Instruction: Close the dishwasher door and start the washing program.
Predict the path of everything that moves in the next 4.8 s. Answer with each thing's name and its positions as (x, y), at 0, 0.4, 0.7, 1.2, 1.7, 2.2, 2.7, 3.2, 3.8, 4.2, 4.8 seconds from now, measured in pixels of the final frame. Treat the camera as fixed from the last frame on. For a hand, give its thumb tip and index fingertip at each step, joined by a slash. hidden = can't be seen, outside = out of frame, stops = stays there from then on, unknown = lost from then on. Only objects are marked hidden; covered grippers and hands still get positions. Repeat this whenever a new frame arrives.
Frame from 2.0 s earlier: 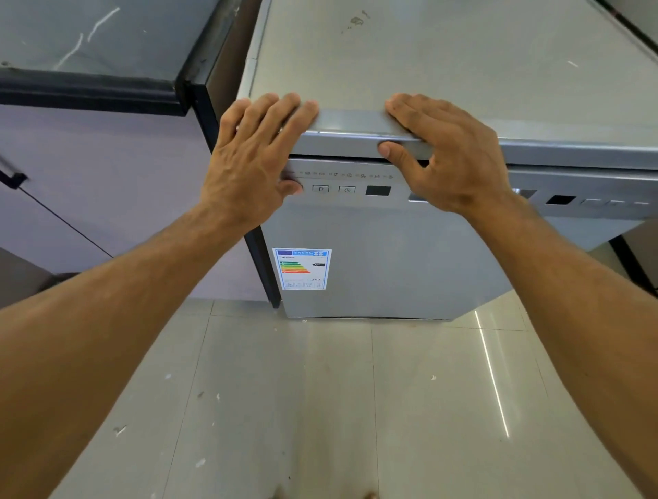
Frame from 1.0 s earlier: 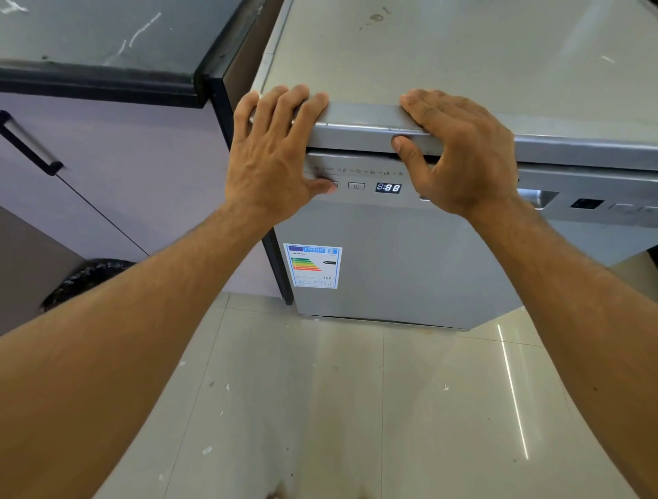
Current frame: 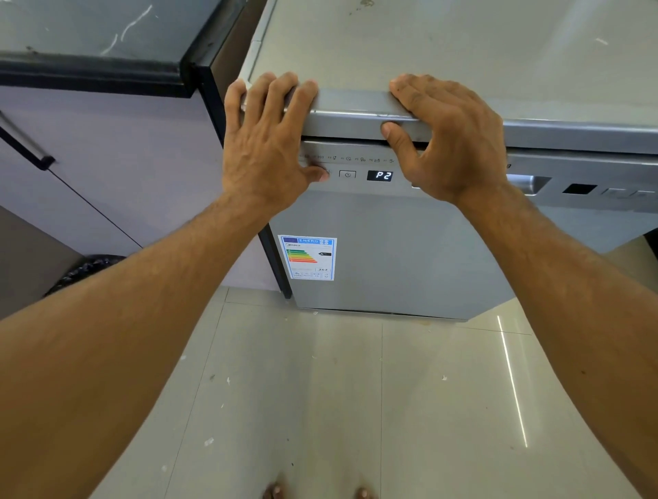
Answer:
left hand: (329, 169)/(308, 89) (353, 171)/(309, 89) (350, 174)/(306, 92) (349, 172)/(295, 95) (353, 166)/(305, 109) (574, 164)/(565, 87) (584, 156)/(567, 94) (579, 160)/(567, 97) (574, 162)/(565, 98) (572, 175)/(568, 107) (548, 246)/(527, 144)
right hand: (392, 121)/(403, 78) (410, 131)/(426, 83) (411, 133)/(430, 85) (409, 142)/(425, 99) (496, 159)/(512, 102) outside outside outside outside outside outside

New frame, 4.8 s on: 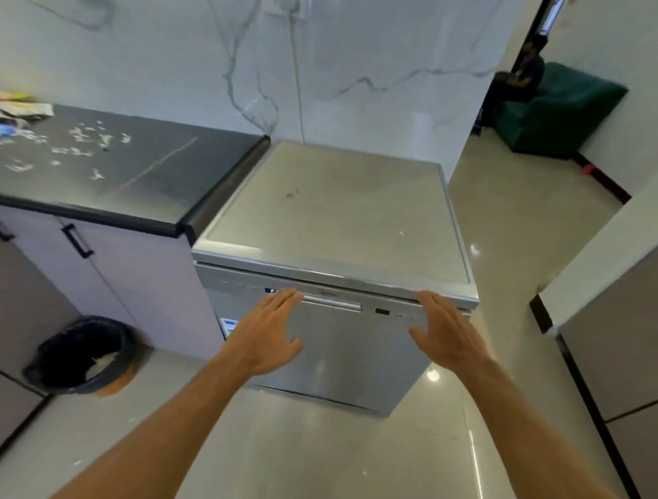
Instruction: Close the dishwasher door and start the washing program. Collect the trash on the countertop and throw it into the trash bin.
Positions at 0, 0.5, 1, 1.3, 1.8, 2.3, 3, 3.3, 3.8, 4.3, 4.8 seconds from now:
blue snack wrapper: (6, 131) (6, 131) (6, 131) (6, 131) (6, 131) (6, 131) (6, 131) (6, 131) (6, 131) outside outside
left hand: (302, 336)/(302, 287) (205, 298)/(200, 248) (133, 277)/(133, 237) (131, 279)/(130, 245) (28, 253)/(24, 227) outside outside outside outside outside outside
right hand: (412, 326)/(417, 294) (316, 291)/(321, 276) (195, 261)/(210, 242) (161, 267)/(178, 253) (74, 244)/(82, 229) outside outside outside outside outside outside

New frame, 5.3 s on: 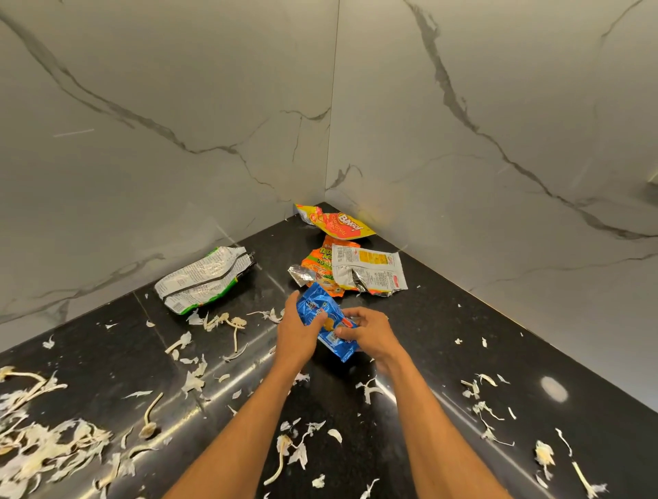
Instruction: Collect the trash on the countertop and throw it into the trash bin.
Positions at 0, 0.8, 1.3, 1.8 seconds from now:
blue snack wrapper: (328, 321) (327, 316) (322, 317) (311, 346)
white wrapper with yellow patch: (368, 270) (368, 267) (363, 267) (333, 315)
left hand: (324, 312)/(298, 292) (316, 304)/(306, 285) (309, 304)/(301, 287) (294, 319)/(295, 297)
right hand: (337, 336)/(339, 318) (360, 293)/(369, 262) (374, 283)/(370, 285) (374, 323)/(357, 312)

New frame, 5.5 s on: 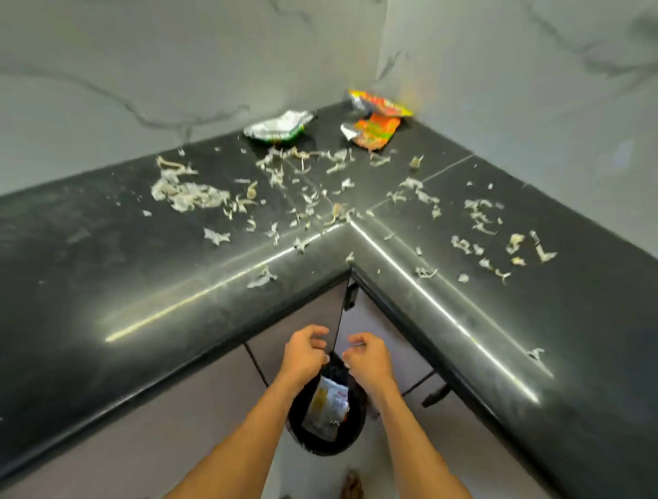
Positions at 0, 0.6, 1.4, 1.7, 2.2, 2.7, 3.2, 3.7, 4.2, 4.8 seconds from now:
white and green snack bag: (279, 127) (279, 127) (279, 127) (279, 127) (279, 127) (282, 115) (312, 110) (305, 108) (309, 123) (308, 137)
left hand: (324, 361)/(327, 335) (342, 249)/(344, 230) (285, 168)/(286, 154) (283, 148)/(282, 141) (289, 130)/(286, 125) (288, 125)/(291, 125) (300, 111)/(313, 134) (294, 112)/(290, 117) (295, 117)/(296, 122) (288, 123)/(291, 129)
right hand: (348, 357)/(346, 344) (376, 247)/(375, 235) (312, 162)/(308, 151) (311, 147)/(305, 138) (297, 122)/(306, 124) (301, 132)/(298, 132) (320, 131)/(322, 132) (349, 140)/(352, 130) (363, 135)/(369, 124) (378, 137)/(368, 138)

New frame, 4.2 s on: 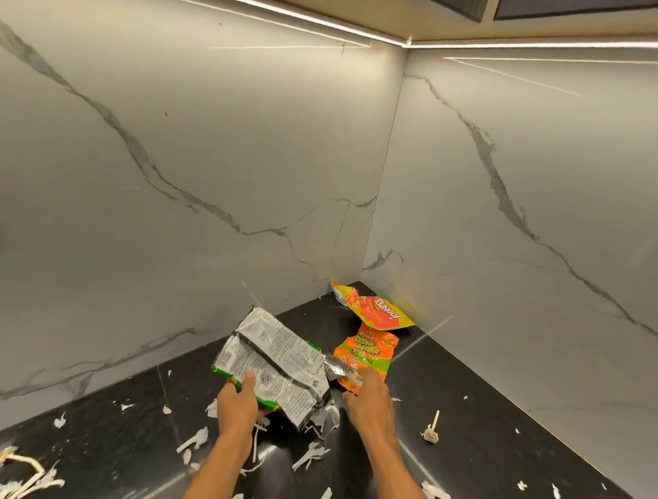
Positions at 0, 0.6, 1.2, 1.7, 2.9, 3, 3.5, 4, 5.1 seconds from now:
white and green snack bag: (273, 365) (271, 383) (278, 376) (285, 381) (282, 352) (279, 352) (260, 385) (222, 461) outside
orange Tedhe Medhe snack bag: (364, 358) (367, 358) (314, 376) (316, 389) (317, 357) (314, 357) (305, 385) (281, 447) outside
yellow and red Bingo bag: (373, 309) (373, 309) (373, 309) (373, 309) (372, 310) (370, 311) (378, 355) (367, 401) outside
left hand: (251, 374)/(253, 374) (239, 380)/(245, 381) (297, 391)/(278, 386) (306, 415)/(289, 391) (304, 373)/(291, 355) (302, 374)/(289, 356) (292, 407)/(272, 393) (253, 487)/(237, 482) outside
right hand: (349, 391)/(358, 368) (371, 396)/(357, 391) (339, 427)/(327, 412) (354, 443)/(343, 445) (372, 330)/(369, 327) (376, 331)/(370, 325) (389, 386)/(387, 392) (372, 460)/(403, 426) outside

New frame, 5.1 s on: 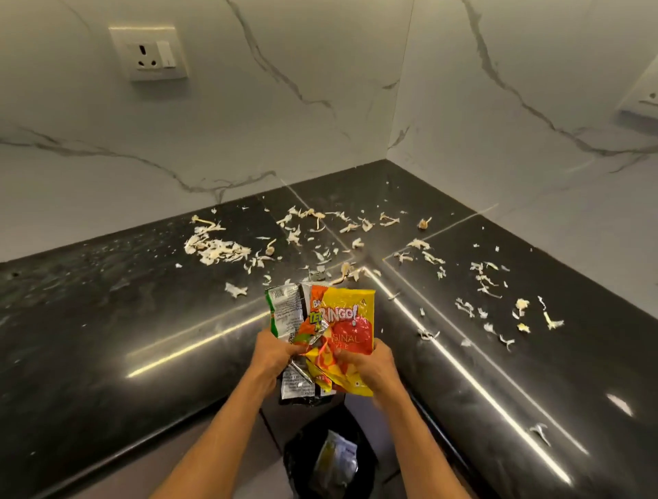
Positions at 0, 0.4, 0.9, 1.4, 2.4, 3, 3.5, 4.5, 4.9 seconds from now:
white and green snack bag: (292, 331) (299, 407) (310, 456) stops
orange Tedhe Medhe snack bag: (314, 324) (320, 405) (328, 450) (332, 456) (322, 464) hidden hidden hidden hidden
yellow and red Bingo bag: (344, 340) (352, 431) (353, 470) (339, 475) (340, 468) stops
garlic peel scrap: (539, 432) (539, 432) (539, 432) (539, 432) (539, 432) (539, 432) (539, 432) (457, 338) (428, 311)
garlic peel scrap: (428, 334) (428, 334) (428, 334) (428, 334) (428, 334) (428, 334) (428, 334) (428, 334) (419, 313)
left hand: (311, 350)/(304, 330) (300, 440)/(302, 427) (309, 464)/(311, 447) (311, 466)/(314, 461) (311, 460)/(319, 452) (350, 398)/(350, 371) (402, 372)/(404, 355) (398, 321)/(400, 311) (384, 308)/(400, 298)
right hand: (333, 355)/(351, 346) (340, 450)/(358, 427) (358, 489)/(367, 471) (340, 475)/(354, 465) (333, 465)/(337, 460) (355, 390)/(359, 376) (448, 386)/(448, 369) (439, 349)/(452, 350) (412, 321)/(423, 311)

